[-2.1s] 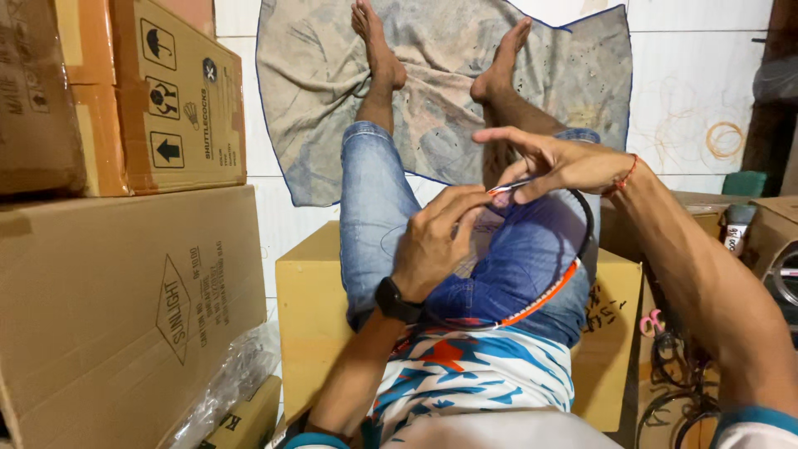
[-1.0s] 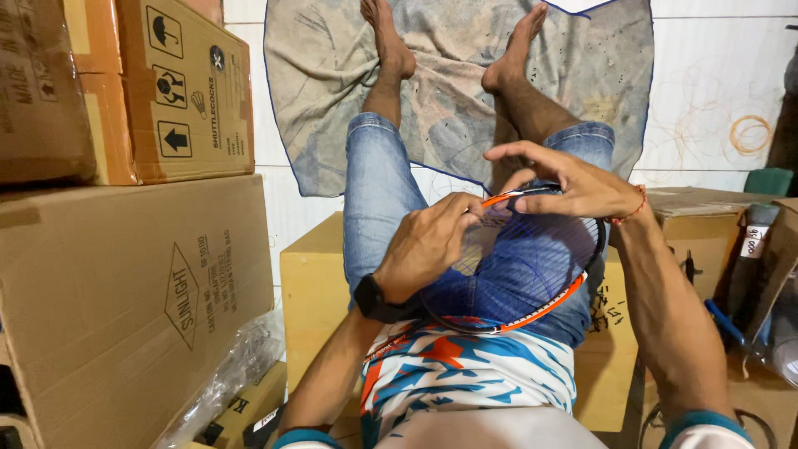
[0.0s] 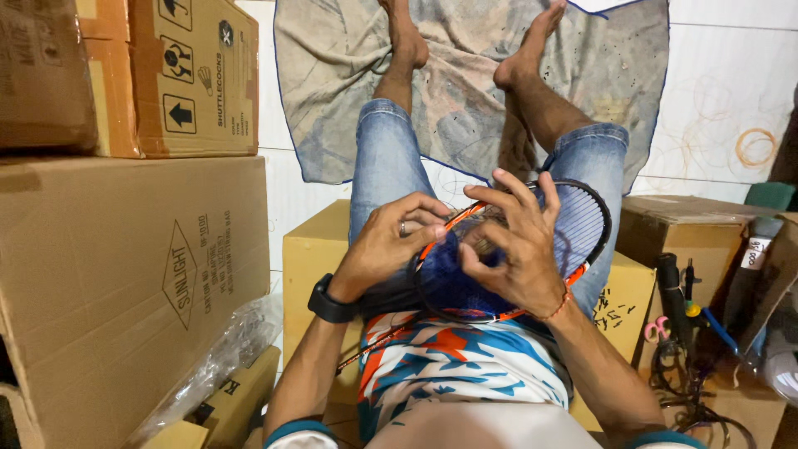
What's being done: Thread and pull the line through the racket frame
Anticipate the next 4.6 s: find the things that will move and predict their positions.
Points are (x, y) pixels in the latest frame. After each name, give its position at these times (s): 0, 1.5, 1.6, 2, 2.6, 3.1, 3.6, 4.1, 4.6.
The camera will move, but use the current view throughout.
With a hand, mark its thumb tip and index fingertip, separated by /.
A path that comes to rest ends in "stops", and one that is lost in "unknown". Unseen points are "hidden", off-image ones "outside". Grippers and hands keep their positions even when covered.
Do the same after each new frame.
orange and black badminton racket: (505, 254) (620, 171) (585, 119) (442, 74) (429, 49) (485, 83) (284, 46) (380, 58) (491, 90)
thin blue racket string: (459, 237) (602, 227) (591, 219) (486, 149) (422, 135) (525, 157) (424, 148) (402, 134) (512, 161)
left hand: (443, 227)/(446, 212) (503, 252)/(526, 307) (488, 239)/(521, 266) (450, 219)/(475, 217) (447, 201)/(482, 201) (472, 217)/(461, 238) (396, 200)/(426, 188) (428, 207)/(449, 196) (480, 221)/(497, 209)
right hand: (462, 240)/(473, 242) (710, 209)/(734, 217) (769, 254)/(753, 258) (668, 148)/(659, 189) (632, 142)/(621, 118) (627, 145)/(614, 175) (642, 140)/(633, 159) (640, 141)/(629, 127) (630, 143)/(618, 139)

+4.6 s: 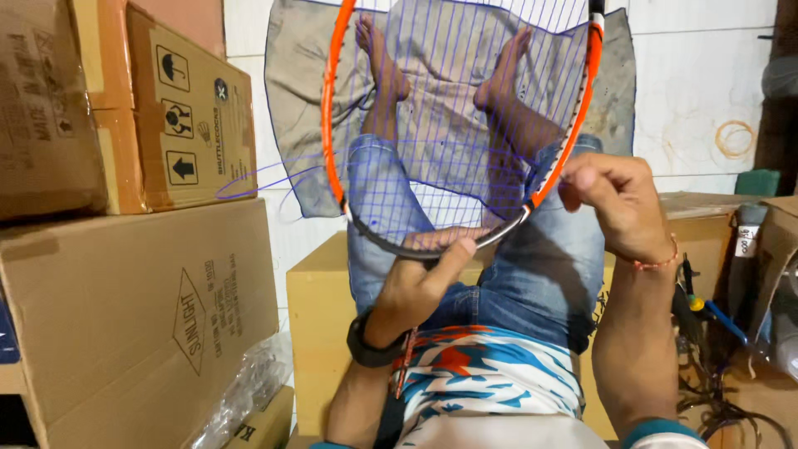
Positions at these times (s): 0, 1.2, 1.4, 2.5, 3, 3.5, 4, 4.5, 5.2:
orange and black badminton racket: (455, 127) (456, 130) (460, 129) (428, 128) (423, 130) (425, 131) (429, 131) (431, 133) (438, 134)
thin blue racket string: (486, 185) (519, 184) (523, 195) (530, 200) (534, 200) stops
left hand: (458, 242)/(474, 229) (494, 259)/(492, 255) (492, 260)/(488, 253) (461, 269)/(472, 267) (452, 274)/(466, 267) (451, 277)/(468, 269) stops
right hand: (586, 161)/(578, 157) (569, 175)/(555, 191) (572, 188)/(580, 235) (567, 193)/(556, 198) (571, 193)/(565, 198) (564, 195)/(557, 199) (565, 195)/(561, 202) (568, 195)/(564, 204) (561, 209)/(560, 203)

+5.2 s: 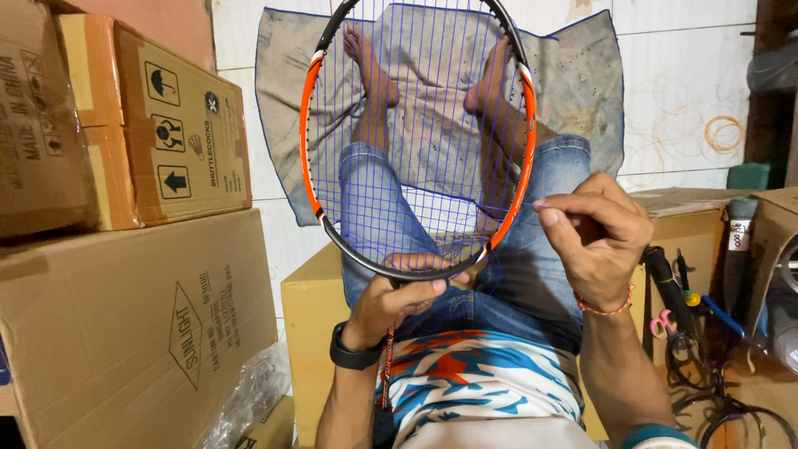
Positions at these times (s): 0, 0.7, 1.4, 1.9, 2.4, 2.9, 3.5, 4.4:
orange and black badminton racket: (415, 142) (413, 143) (414, 145) (431, 148) (429, 149) (412, 167) (432, 228) (456, 258)
thin blue racket string: (516, 207) (515, 208) (515, 209) (516, 211) (511, 210) (489, 207) (451, 259) (456, 261)
left hand: (443, 286)/(456, 278) (443, 286)/(455, 277) (444, 286)/(454, 280) (451, 284)/(464, 277) (464, 282)/(477, 271) (453, 288)/(456, 278) (448, 324)/(459, 324) (434, 185)/(452, 164)
right hand: (541, 210)/(539, 204) (537, 214)/(537, 209) (536, 212)/(535, 209) (542, 210)/(518, 210) (544, 209)/(525, 182) (497, 202)/(504, 174) (520, 171)/(535, 145) (523, 229)/(529, 197)

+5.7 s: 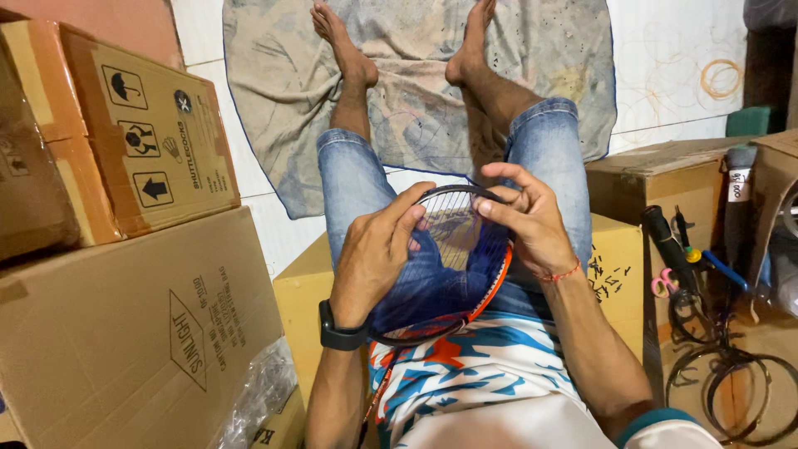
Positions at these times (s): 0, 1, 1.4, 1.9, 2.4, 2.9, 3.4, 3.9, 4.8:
orange and black badminton racket: (436, 267) (451, 262) (449, 262) (448, 259) (449, 262) (459, 252) (457, 251) (445, 257) (442, 257)
thin blue racket string: (446, 237) (457, 212) (455, 212) (446, 210) (435, 213) (451, 208) (421, 233) (402, 255) (396, 261)
left hand: (418, 210)/(434, 185) (449, 197)/(457, 185) (442, 194)/(448, 185) (432, 206)/(437, 188) (413, 211)/(423, 202) (441, 204)/(450, 193) (396, 223)/(401, 221) (386, 243)/(393, 225) (379, 253)/(379, 226)
right hand: (476, 209)/(485, 169) (477, 197)/(480, 146) (474, 203)/(469, 151) (460, 204)/(443, 153) (439, 207)/(418, 163) (463, 207)/(430, 152) (433, 222)/(435, 214) (410, 260)/(418, 258) (403, 256)/(409, 256)

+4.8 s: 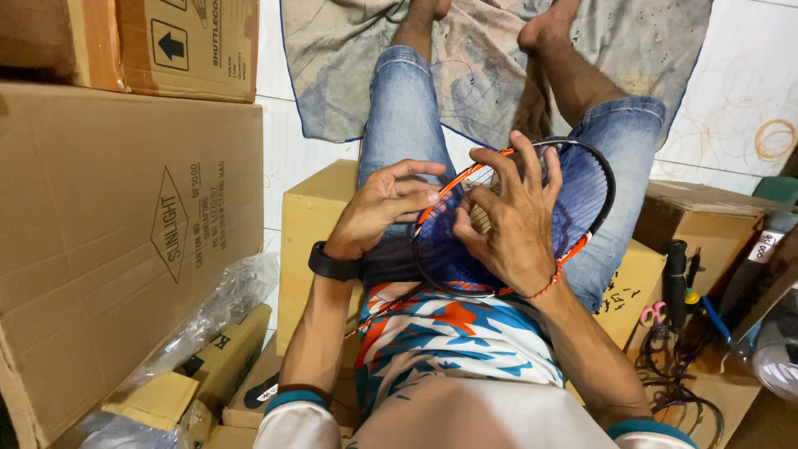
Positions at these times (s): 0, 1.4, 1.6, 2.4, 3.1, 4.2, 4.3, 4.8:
orange and black badminton racket: (505, 224) (505, 220) (507, 224) outside (406, 16) outside outside outside
thin blue racket string: (451, 212) (452, 206) (444, 209) (765, 358) (460, 125) (485, 48) (516, 49) (640, 60)
left hand: (437, 198)/(440, 170) (437, 194)/(437, 178) (428, 189)/(430, 182) (589, 301)/(607, 362) (447, 214)/(469, 198) (423, 130)/(452, 136) (495, 148)/(509, 159) (540, 151)/(545, 159)
right hand: (463, 210)/(471, 212) (456, 204)/(467, 206) (445, 202)/(456, 183) outside (789, 129)/(787, 115) (720, 39)/(719, 45) (736, 41)/(724, 28) (761, 32)/(726, 43)

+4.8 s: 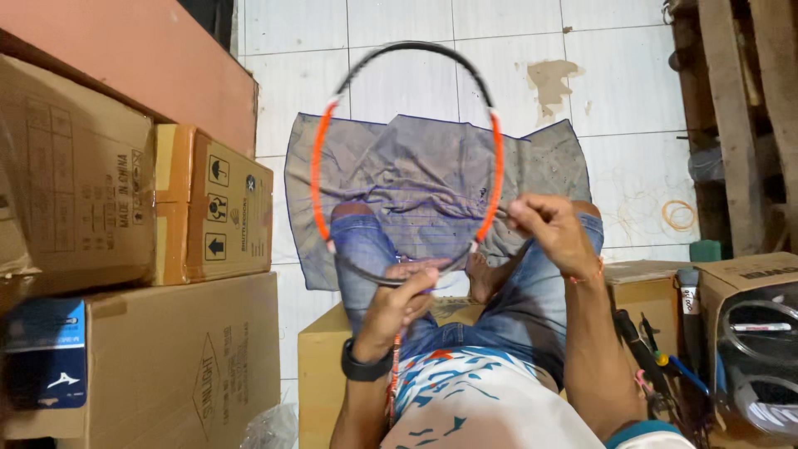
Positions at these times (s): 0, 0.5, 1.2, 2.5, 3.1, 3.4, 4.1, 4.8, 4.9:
orange and black badminton racket: (407, 172) (286, 169) (407, 156) (403, 169) (373, 194) (347, 190) (372, 191) (384, 186) (386, 188)
thin blue racket string: (474, 217) (392, 223) (455, 211) (476, 235) (524, 216) (598, 189) (467, 215) (472, 214) (473, 211)
left hand: (427, 271)/(435, 273) (371, 261)/(383, 248) (437, 261)/(442, 258) (444, 270)/(450, 264) (419, 293)/(430, 285) (404, 280)/(413, 269) (419, 299)/(428, 288) (427, 303)/(436, 293) (430, 302)/(438, 293)
right hand: (516, 199)/(508, 203) (532, 206)/(532, 210) (514, 188)/(505, 202) (500, 237)/(485, 242) (593, 208)/(580, 211) (627, 219)/(613, 226) (479, 214)/(472, 216) (483, 217)/(474, 213) (486, 215)/(466, 200)

